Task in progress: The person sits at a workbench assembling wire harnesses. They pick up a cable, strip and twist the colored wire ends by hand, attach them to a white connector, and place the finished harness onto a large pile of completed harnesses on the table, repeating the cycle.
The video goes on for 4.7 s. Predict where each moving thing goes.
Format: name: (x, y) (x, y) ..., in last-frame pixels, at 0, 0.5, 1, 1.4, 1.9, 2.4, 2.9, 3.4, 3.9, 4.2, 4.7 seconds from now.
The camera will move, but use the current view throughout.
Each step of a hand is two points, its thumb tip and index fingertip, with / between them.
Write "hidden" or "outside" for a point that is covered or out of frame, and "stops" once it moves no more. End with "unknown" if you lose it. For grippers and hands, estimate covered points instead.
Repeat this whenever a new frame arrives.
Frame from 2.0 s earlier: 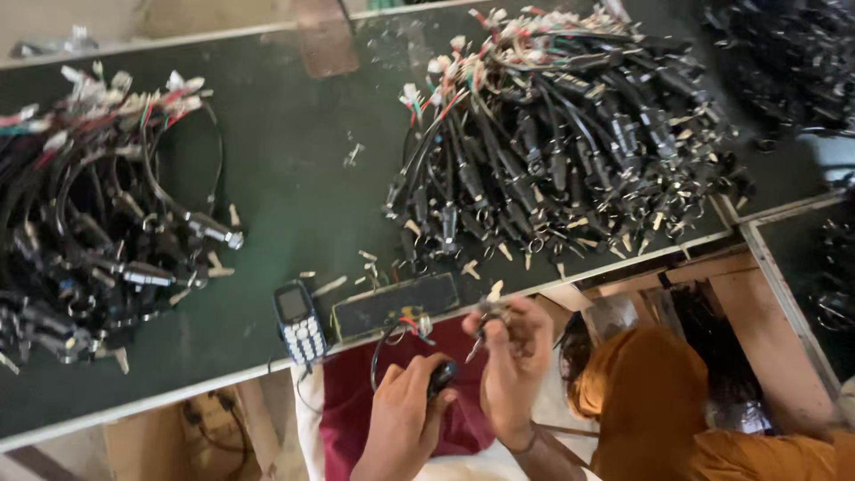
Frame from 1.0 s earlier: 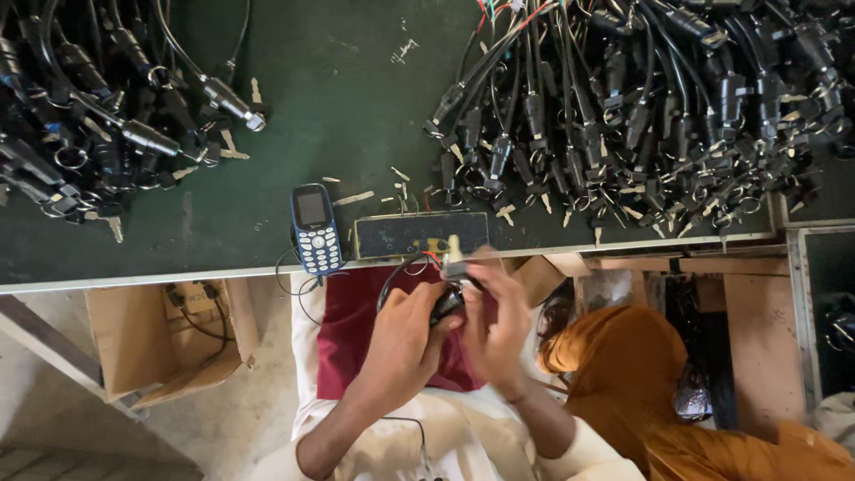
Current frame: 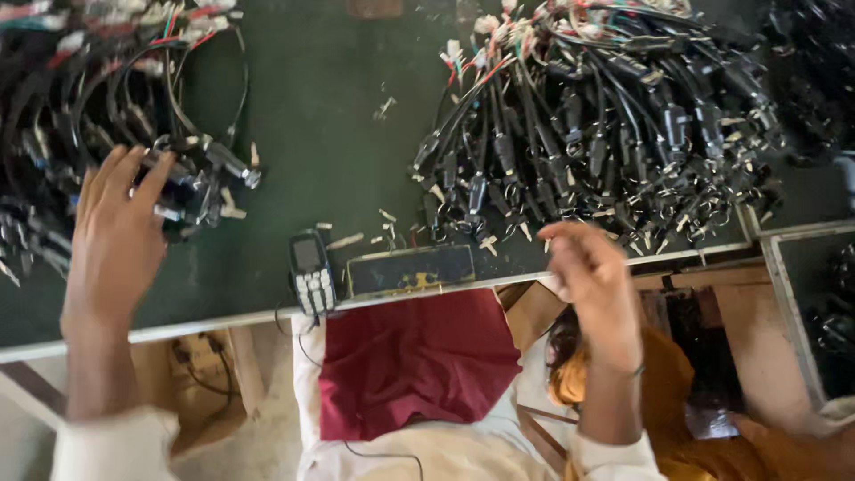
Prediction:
black ignition switch wire harness: (438, 131) (438, 131) (438, 131) (442, 139) (402, 281) (418, 335) (415, 353) (420, 363) stops
left hand: (171, 209)/(181, 154) (408, 395)/(429, 362) (432, 416)/(442, 392) (426, 414)/(438, 392) (407, 244)/(416, 218) (419, 330)/(430, 314) (425, 349)/(430, 337) (427, 357)/(430, 353) (430, 354)/(436, 355) (422, 351)/(429, 351) (433, 357)/(435, 355)
right hand: (566, 234)/(553, 234) (487, 110)/(511, 129) (403, 121)/(440, 103) (419, 125)/(442, 103) (399, 348)/(404, 320) (451, 305)/(443, 300) (442, 324)/(435, 323) (433, 342)/(430, 347) (450, 337)/(446, 340) (435, 348)/(436, 350) (432, 342)/(427, 347)

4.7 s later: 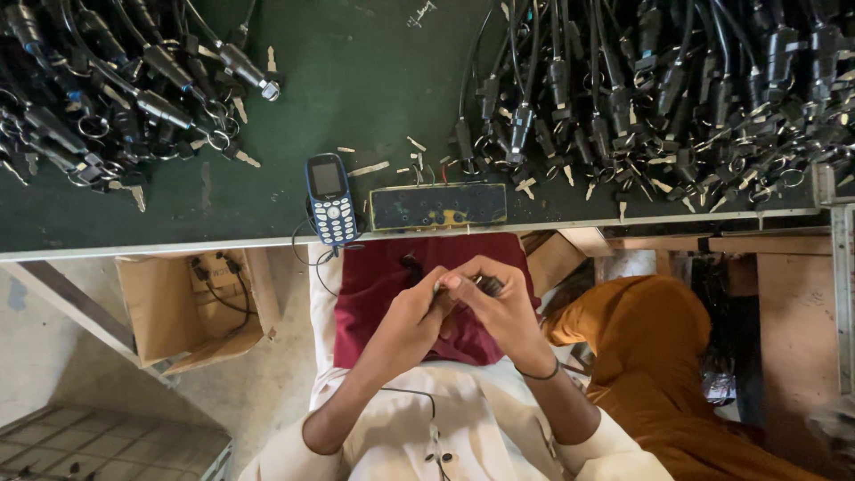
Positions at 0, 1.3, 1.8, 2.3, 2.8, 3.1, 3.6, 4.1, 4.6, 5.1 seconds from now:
black ignition switch wire harness: (438, 297) (436, 286) (444, 287) (449, 282) (448, 276) (451, 281) (446, 286) stops
left hand: (453, 291)/(455, 290) (441, 277)/(446, 274) (447, 255)/(451, 258) (451, 250)/(450, 252) (448, 250)/(446, 241) (449, 248)/(441, 241) (437, 249)/(436, 250) (437, 246)/(436, 249) (438, 247)/(439, 252) (420, 242)/(423, 248)
right hand: (453, 277)/(447, 281) (464, 265)/(457, 261) (496, 255)/(479, 258) (473, 251)/(469, 272) (466, 244)/(461, 263) (475, 229)/(459, 246) (455, 243)/(447, 246) (456, 241)/(447, 243) (454, 242)/(446, 246) (443, 247)/(440, 253)

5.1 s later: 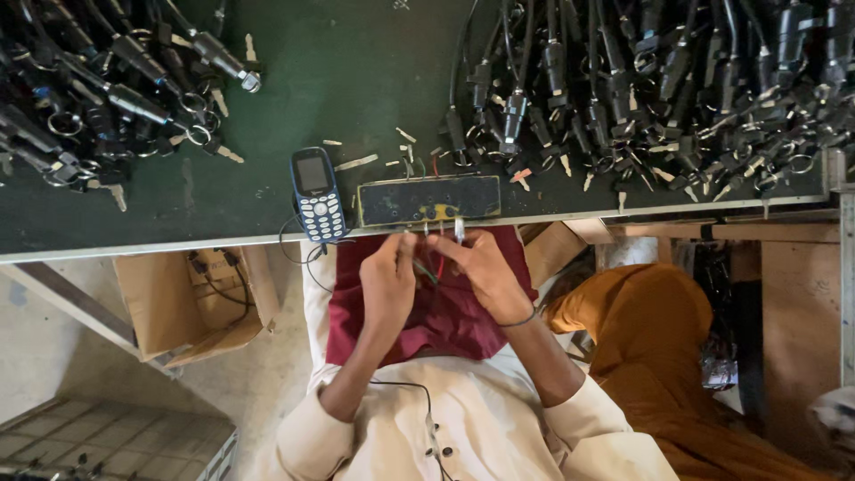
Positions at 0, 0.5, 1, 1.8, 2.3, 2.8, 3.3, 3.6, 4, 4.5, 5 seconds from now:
black ignition switch wire harness: (434, 281) (435, 281) (431, 283) (433, 272) (408, 279) (396, 276) (388, 254) (388, 259) (389, 255) (381, 249) (394, 259)
keys on a ring: hidden hidden hidden hidden hidden hidden hidden (486, 292) (485, 291) (693, 228) (517, 259)
left hand: (410, 237)/(413, 243) (415, 240)/(421, 257) (413, 227)/(421, 247) (398, 218)/(412, 230) (392, 292)/(396, 257) (385, 305)/(388, 285) (436, 315)/(460, 276) (465, 308)/(458, 292) (457, 308)/(465, 287) (469, 294)/(468, 274) (484, 301)/(481, 272)
right hand: (433, 242)/(431, 247) (437, 238)/(431, 247) (463, 233)/(444, 251) (445, 318)/(433, 294) (424, 327)/(418, 300) (438, 325)/(437, 293) (472, 310)/(462, 289) (490, 304)/(493, 288) (488, 293)/(486, 295) (664, 218)/(647, 219) (520, 259)/(527, 218)

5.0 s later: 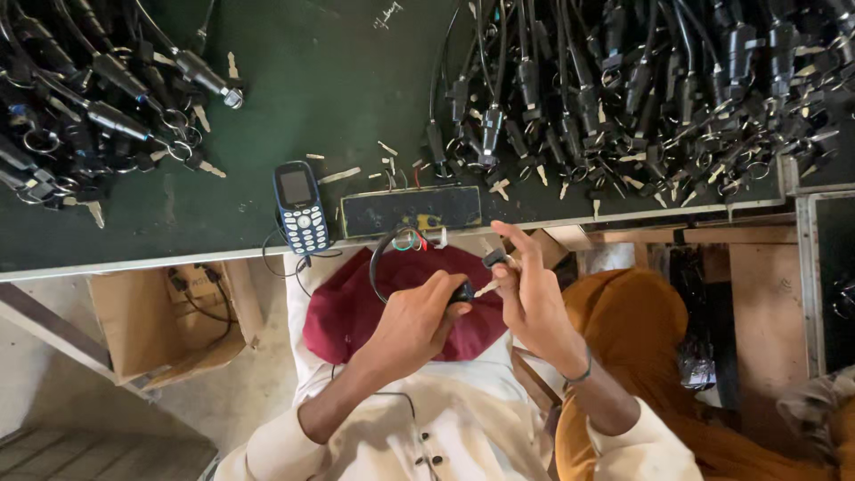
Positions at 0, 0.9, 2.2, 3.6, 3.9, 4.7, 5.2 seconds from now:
black ignition switch wire harness: hidden hidden hidden (569, 10) (559, 142) (424, 287) (425, 295)
keys on a ring: (496, 267) (490, 304) hidden hidden hidden hidden hidden
left hand: (465, 309)/(462, 281) (467, 340)/(483, 312) (140, 146)/(104, 68) (415, 331)/(427, 311) (407, 262)/(400, 211) (417, 273)/(426, 280) (424, 285)/(440, 290)
right hand: (498, 267)/(504, 227) (496, 299)/(478, 285) (638, 84)/(624, 74) outside (492, 223)/(483, 205) (472, 249)/(455, 247) (461, 252)/(448, 246)

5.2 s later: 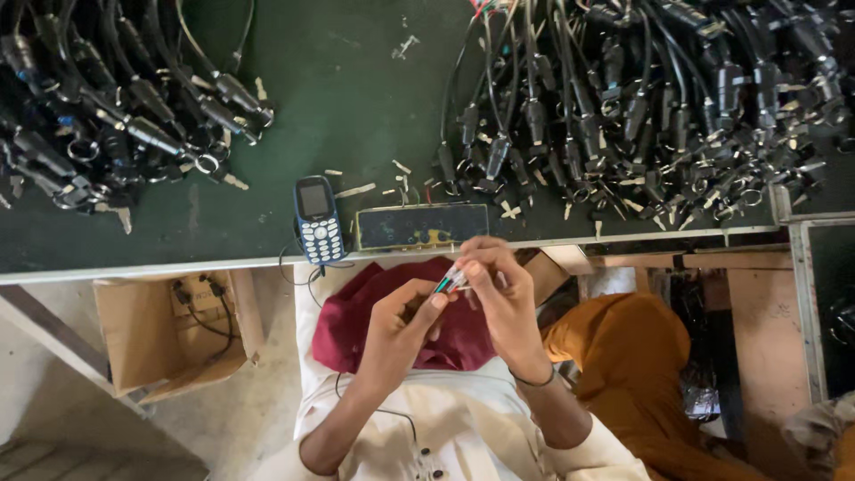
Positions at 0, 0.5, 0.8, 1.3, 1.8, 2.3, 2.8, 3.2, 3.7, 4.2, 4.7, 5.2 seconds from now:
black ignition switch wire harness: (438, 305) (421, 314) (430, 324) (435, 322) (436, 325) (437, 323) (435, 326) (417, 327) (426, 324) (427, 323) stops
left hand: (438, 295)/(452, 300) (426, 285)/(437, 287) (438, 295)/(448, 299) (447, 306)/(454, 310) (447, 311)/(448, 323) (437, 316)/(445, 321) (428, 321)/(442, 321) (427, 275)/(428, 290) (433, 267)/(435, 279) (434, 260)/(433, 266) stops
right hand: (474, 263)/(461, 258) (464, 301)/(484, 307) (461, 280)/(451, 279) (462, 294)/(457, 292) (453, 300)/(450, 302) (449, 300)/(450, 300) (441, 301)/(442, 297) (477, 277)/(459, 283) (483, 272)/(467, 289) (458, 272)/(460, 299) (452, 260)/(451, 288) (448, 257)/(445, 284)

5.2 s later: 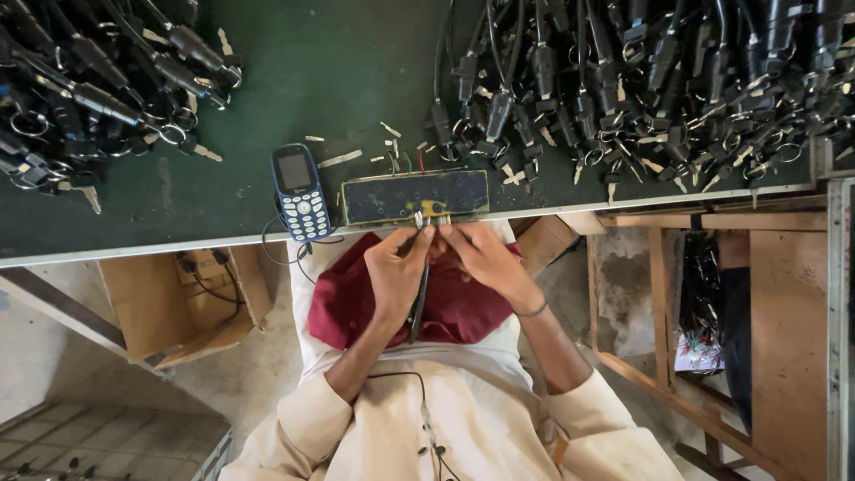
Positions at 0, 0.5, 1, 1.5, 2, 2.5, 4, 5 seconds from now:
black ignition switch wire harness: (421, 291) (425, 289) (423, 292) (421, 291) (422, 298) (415, 294) (366, 258) (379, 277)
left hand: (429, 229)/(430, 237) (415, 241)/(413, 248) (415, 241)/(411, 250) (419, 236)/(411, 249) (412, 238)/(411, 242) (403, 237)/(400, 248) (445, 309)/(457, 273) (480, 299)/(472, 267)
right hand: (444, 227)/(442, 255) (430, 230)/(425, 241) (431, 231)/(428, 242) (429, 231)/(426, 240) (426, 230)/(426, 242) (426, 230)/(426, 241) (472, 292)/(465, 291) (609, 197)/(596, 176)

